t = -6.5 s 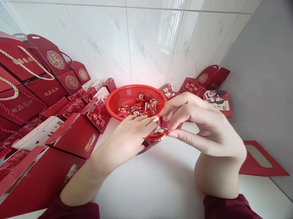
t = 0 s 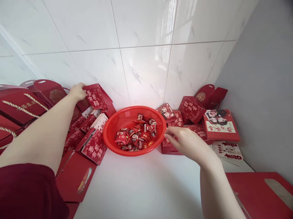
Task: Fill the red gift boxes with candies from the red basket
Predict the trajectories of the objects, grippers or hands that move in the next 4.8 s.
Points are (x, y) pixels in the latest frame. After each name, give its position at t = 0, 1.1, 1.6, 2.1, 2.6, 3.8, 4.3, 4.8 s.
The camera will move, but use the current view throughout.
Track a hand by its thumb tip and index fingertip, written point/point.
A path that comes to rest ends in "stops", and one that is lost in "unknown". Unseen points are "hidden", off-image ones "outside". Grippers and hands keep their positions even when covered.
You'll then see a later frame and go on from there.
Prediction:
red floral gift box: (170, 146) (170, 146) (170, 146) (172, 147) (172, 171) (144, 187) (145, 186) (136, 187)
left hand: (90, 82)/(87, 81) (174, 153)/(184, 152) (173, 185)/(178, 169) (174, 187)/(178, 170) (167, 174)/(154, 178) (139, 176)/(139, 171) (144, 171)/(139, 172) (130, 160)/(137, 161)
right hand: (168, 134)/(166, 139) (213, 133)/(209, 132) (186, 131)/(184, 127) (165, 136)/(167, 133) (160, 147)/(168, 149) (152, 166)/(143, 168) (151, 166)/(150, 172) (145, 168)/(143, 175)

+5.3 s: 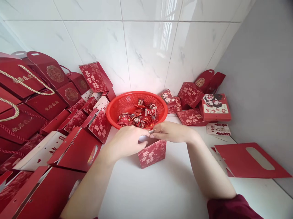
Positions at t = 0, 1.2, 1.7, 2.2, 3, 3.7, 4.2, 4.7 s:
red floral gift box: (152, 151) (150, 151) (150, 151) (148, 150) (145, 148) stops
red candy packet: hidden (123, 121) (123, 121) (128, 121) (153, 117) (140, 146) stops
left hand: (142, 141)/(149, 141) (141, 147)/(161, 143) (142, 147)/(160, 143) unknown
right hand: (152, 136)/(162, 142) (143, 122)/(140, 116) (133, 112)/(130, 113) (134, 125)/(133, 125) (155, 124)/(155, 120) (149, 124)/(146, 129) (133, 117)/(131, 115) (128, 132)/(124, 132)

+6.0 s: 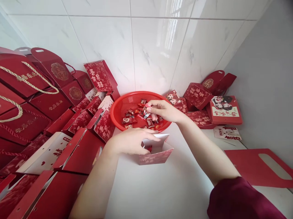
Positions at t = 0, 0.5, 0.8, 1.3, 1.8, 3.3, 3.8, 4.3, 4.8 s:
red candy with white checkered ends: hidden hidden hidden (141, 110) hidden hidden hidden hidden (133, 114)
right hand: (146, 109)/(147, 112) (154, 113)/(152, 113) (152, 113)/(151, 112) (143, 106)/(142, 106) (145, 108)/(146, 107) (141, 109)/(138, 112) (144, 120)/(146, 120) (144, 130)/(142, 130) (137, 116)/(137, 118)

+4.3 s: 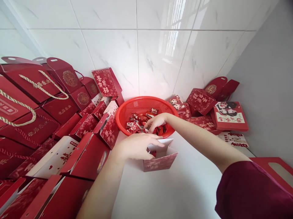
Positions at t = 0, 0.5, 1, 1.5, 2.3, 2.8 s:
red candy with white checkered ends: hidden (138, 119) (138, 106) hidden hidden hidden
right hand: (149, 135)/(146, 135) (142, 120)/(142, 123) (145, 108)/(144, 111) (137, 112)/(138, 111) (142, 117)/(137, 110) (136, 123)/(133, 120)

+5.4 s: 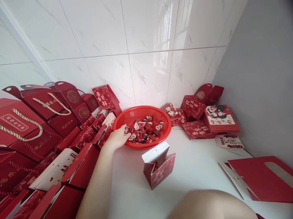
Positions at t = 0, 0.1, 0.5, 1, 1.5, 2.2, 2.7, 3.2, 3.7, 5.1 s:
red candy with white checkered ends: hidden hidden hidden (133, 124) (152, 124) (156, 137) (155, 138) (157, 140) (151, 134) (183, 149)
left hand: (132, 131)/(130, 126) (134, 131)/(134, 129) (159, 161)/(168, 159) (146, 151)/(154, 151) (151, 132)/(145, 136) (154, 139)/(149, 145) (153, 141)/(143, 148) (148, 146)/(150, 137) (149, 135)/(141, 144) unknown

